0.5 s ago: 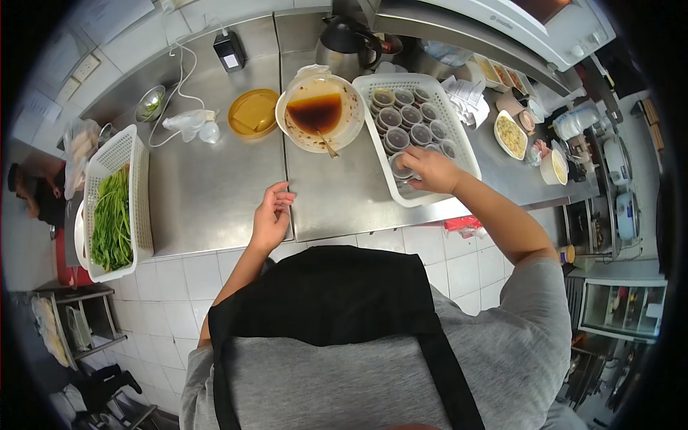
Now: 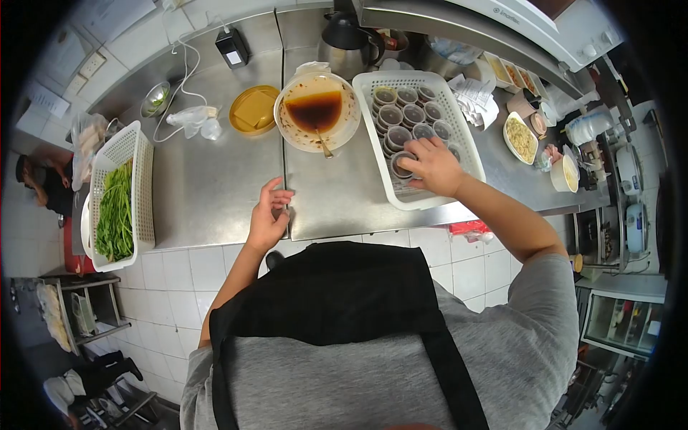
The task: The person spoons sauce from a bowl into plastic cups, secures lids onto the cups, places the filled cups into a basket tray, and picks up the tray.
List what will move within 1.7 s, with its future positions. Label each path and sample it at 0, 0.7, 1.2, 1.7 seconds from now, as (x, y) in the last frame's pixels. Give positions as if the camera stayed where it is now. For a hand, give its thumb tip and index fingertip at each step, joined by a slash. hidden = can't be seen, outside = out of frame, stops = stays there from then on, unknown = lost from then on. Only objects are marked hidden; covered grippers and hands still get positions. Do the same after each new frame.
left hand: (283, 211)/(280, 179) (415, 180)/(427, 169) (418, 188)/(439, 172) (359, 229)/(371, 213)
right hand: (415, 182)/(405, 165) (458, 165)/(459, 161) (478, 172)/(489, 163) (439, 188)/(430, 185)

